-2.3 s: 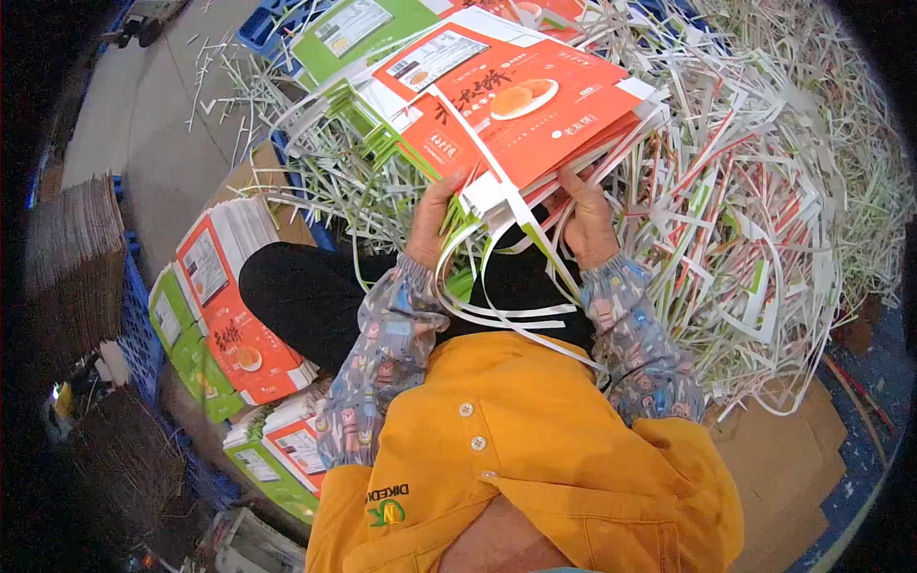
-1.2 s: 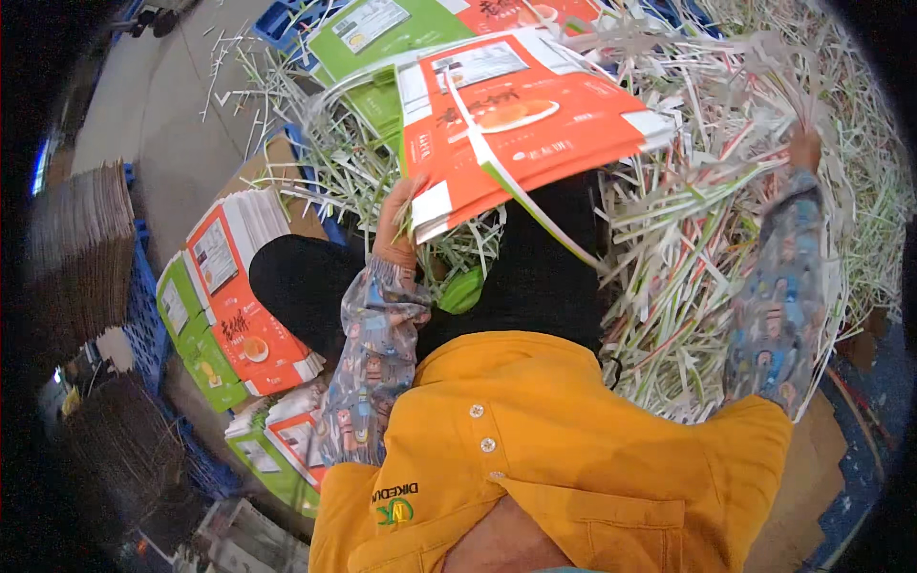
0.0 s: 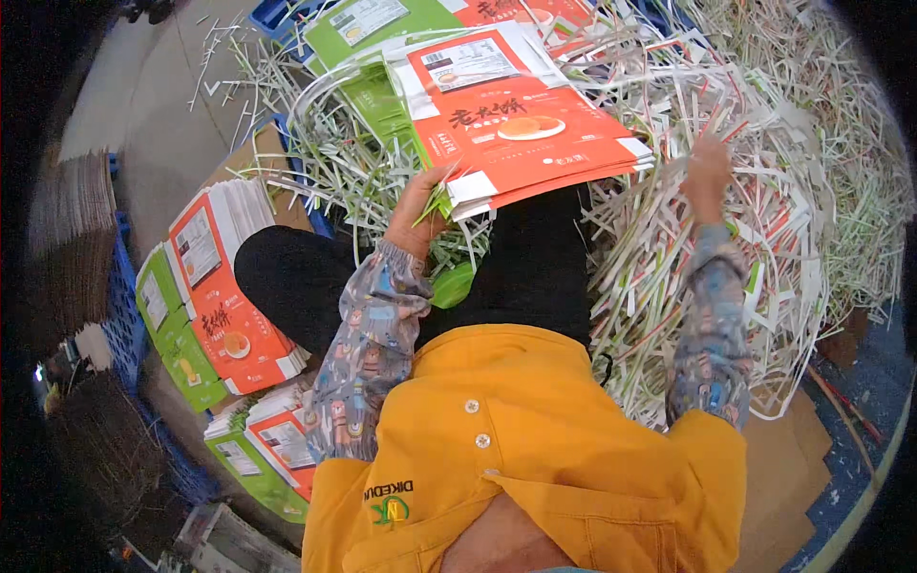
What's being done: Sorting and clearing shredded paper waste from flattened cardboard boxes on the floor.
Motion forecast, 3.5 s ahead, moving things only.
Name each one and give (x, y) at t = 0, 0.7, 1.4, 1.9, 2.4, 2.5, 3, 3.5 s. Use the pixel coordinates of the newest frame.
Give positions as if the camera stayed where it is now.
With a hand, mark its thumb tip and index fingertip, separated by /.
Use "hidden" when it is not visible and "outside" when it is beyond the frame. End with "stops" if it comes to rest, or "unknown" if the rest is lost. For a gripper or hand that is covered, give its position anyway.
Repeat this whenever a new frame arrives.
stack of orange flattened boxes: (513, 115) (511, 126) (561, 107) (554, 112) (553, 113) (556, 112) (568, 103) (620, 141)
bunch of green and white trim strips: (398, 122) (410, 166) (294, 142) (393, 141) (321, 151) (340, 141) (348, 139) (331, 96)
left hand: (452, 163)/(465, 162) (478, 208)/(485, 221) (246, 223)/(235, 222) (470, 173)/(461, 170) (246, 188)/(267, 174) (252, 170)/(287, 154) (444, 167)/(409, 126) (338, 107)/(340, 106)
right hand: (692, 154)/(696, 141) (564, 172)/(566, 161) (673, 149)/(666, 138) (647, 151)/(646, 137) (662, 160)/(657, 146) (666, 165)/(661, 152) (691, 150)/(676, 129) (772, 221)/(736, 182)

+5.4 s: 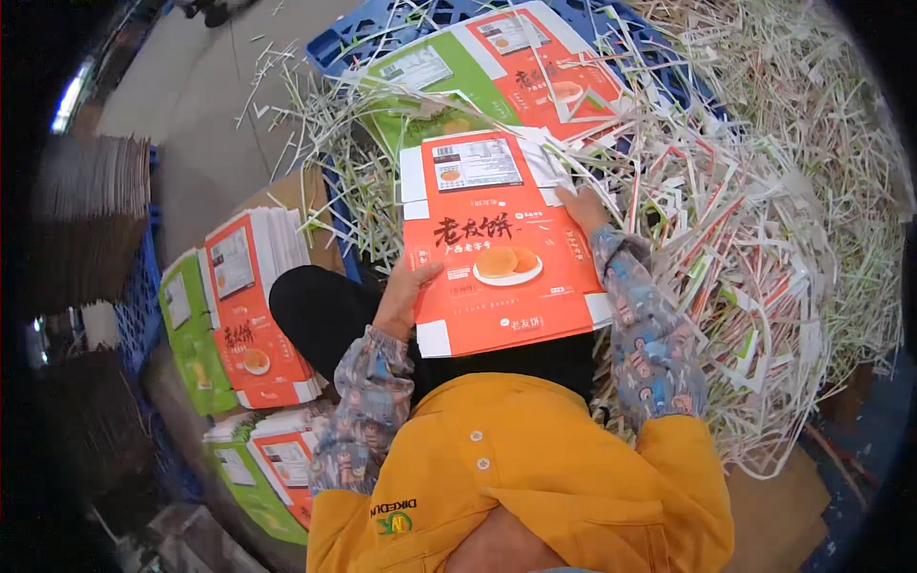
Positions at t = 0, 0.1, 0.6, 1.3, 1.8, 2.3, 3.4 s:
stack of orange flattened boxes: (494, 236) (491, 236) (412, 221) (270, 234) (265, 244) (267, 302) (471, 161)
left hand: (441, 264)/(439, 245) (437, 260)/(435, 241) (333, 235)/(336, 208) (192, 295)/(190, 249) (182, 311)/(178, 258) (192, 394)/(181, 351) (425, 183)/(419, 165)
right hand: (558, 188)/(581, 189) (557, 188)/(574, 193) (565, 185)/(571, 191) (648, 115)/(663, 100) (422, 176)/(402, 187) (403, 158)/(389, 167) (518, 137)/(513, 113)

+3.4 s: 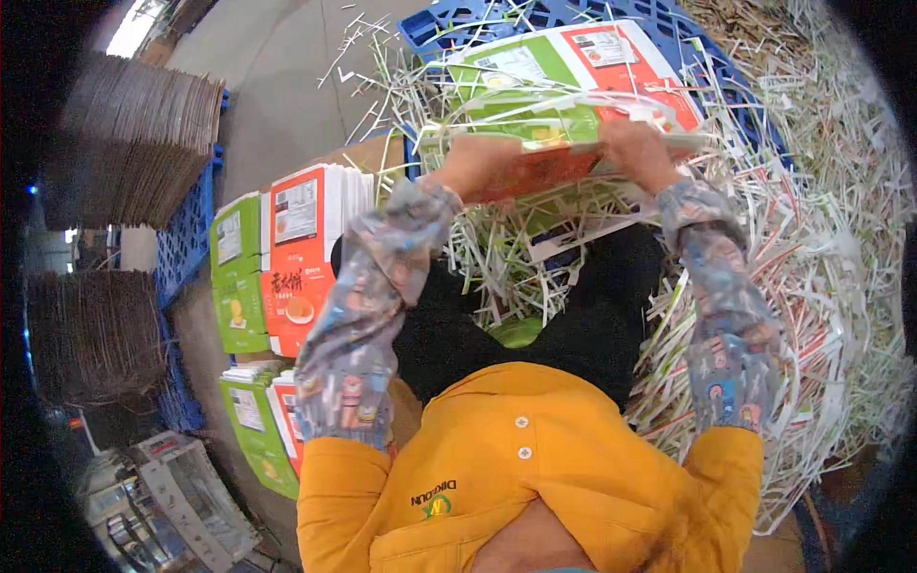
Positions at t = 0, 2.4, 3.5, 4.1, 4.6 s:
stack of orange flattened boxes: (552, 160) (308, 264) stops
handful of shredded paper strips: hidden (501, 148) (520, 177) (730, 296) hidden
left hand: (509, 171)/(505, 153) (326, 348)/(316, 352) (372, 249)/(366, 241) (552, 221)/(548, 190) (540, 267)/(539, 260)
right hand: (602, 145)/(601, 121) (543, 180)/(546, 171) (591, 207)/(585, 197) (734, 330)/(735, 327) (642, 166)/(644, 149)

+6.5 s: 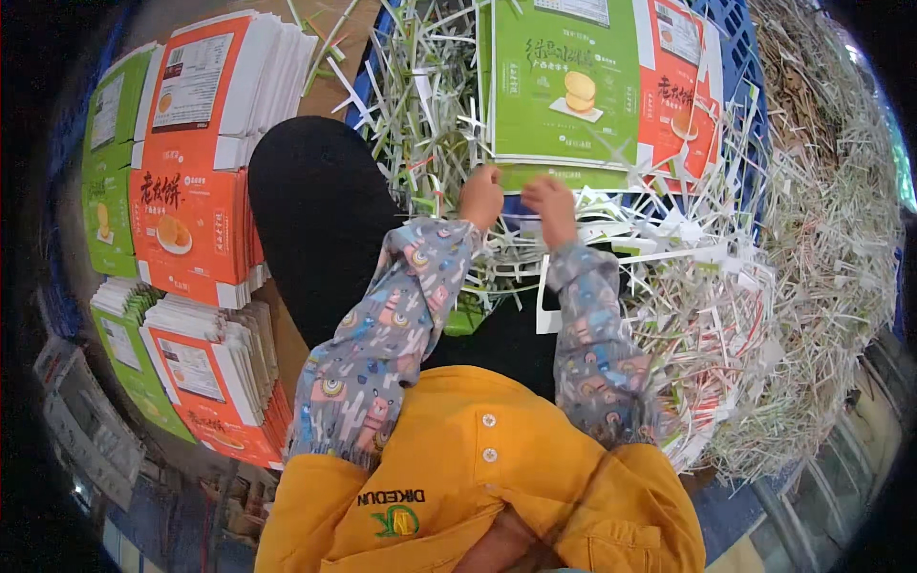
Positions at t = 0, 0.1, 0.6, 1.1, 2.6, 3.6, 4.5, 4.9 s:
stack of green and orange printed sheets: (599, 74) (599, 74) (605, 72) (596, 72) (603, 63) (601, 113) (605, 151) (613, 156)
left hand: (499, 183)/(500, 177) (503, 175)/(503, 163) (490, 158)/(495, 147) (505, 161)/(506, 146) (512, 142)/(512, 128) (557, 150)/(553, 150) (477, 58)/(464, 52) (495, 65)/(465, 40)
right hand: (535, 185)/(532, 181) (554, 172)/(554, 165) (610, 143)/(602, 137) (577, 151)/(569, 147) (595, 140)/(581, 136) (600, 204)/(589, 197) (647, 263)/(632, 250) (650, 257)/(640, 246)

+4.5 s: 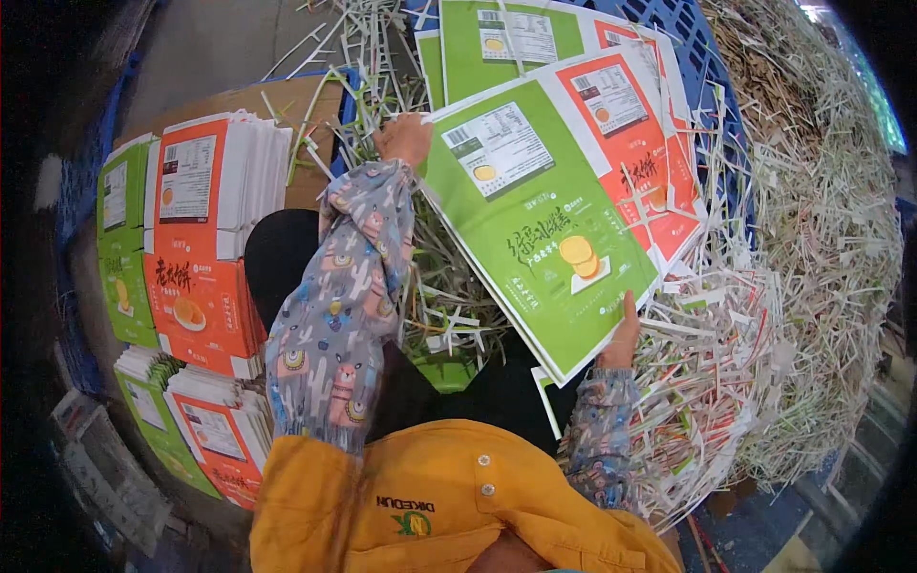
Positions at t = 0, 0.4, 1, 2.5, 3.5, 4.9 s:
stack of green and orange printed sheets: (566, 193) (570, 200) (530, 165) (549, 167) (544, 179) (583, 192)
white edge trim strips: hidden hidden (572, 320) (599, 365) (682, 372) (682, 372)
white and green edge trim strips: hidden hidden (412, 192) (402, 166) (439, 208) (495, 239)
left hand: (430, 128)/(419, 123) (437, 138)/(405, 119) (469, 224)/(460, 217) (449, 198)/(461, 192) (502, 282)/(501, 268) (487, 253)/(462, 217)
right hand: (628, 294)/(613, 284) (629, 288)/(618, 279) (569, 257)/(561, 246) (592, 300)/(584, 316) (575, 250)/(562, 236) (636, 278)/(631, 264)

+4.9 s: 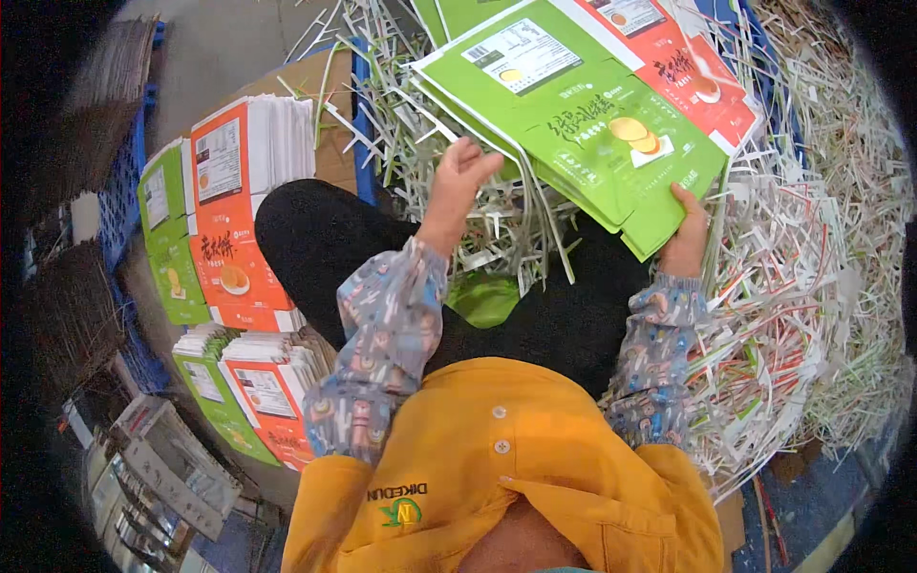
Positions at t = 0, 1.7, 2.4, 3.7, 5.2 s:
stack of green and orange printed sheets: (602, 103) (630, 120) (618, 101) (538, 95) (487, 129)
white and green edge trim strips: (516, 158) (446, 89) (426, 54) hidden hidden
left hand: (507, 170)/(480, 143) (450, 95)/(441, 77) (436, 63)/(436, 66) (469, 173)/(469, 159) (361, 187)/(372, 161)
right hand: (675, 187)/(670, 174) (707, 234)/(695, 227) (679, 232)/(673, 216) (575, 205)/(559, 209) (669, 136)/(693, 121)

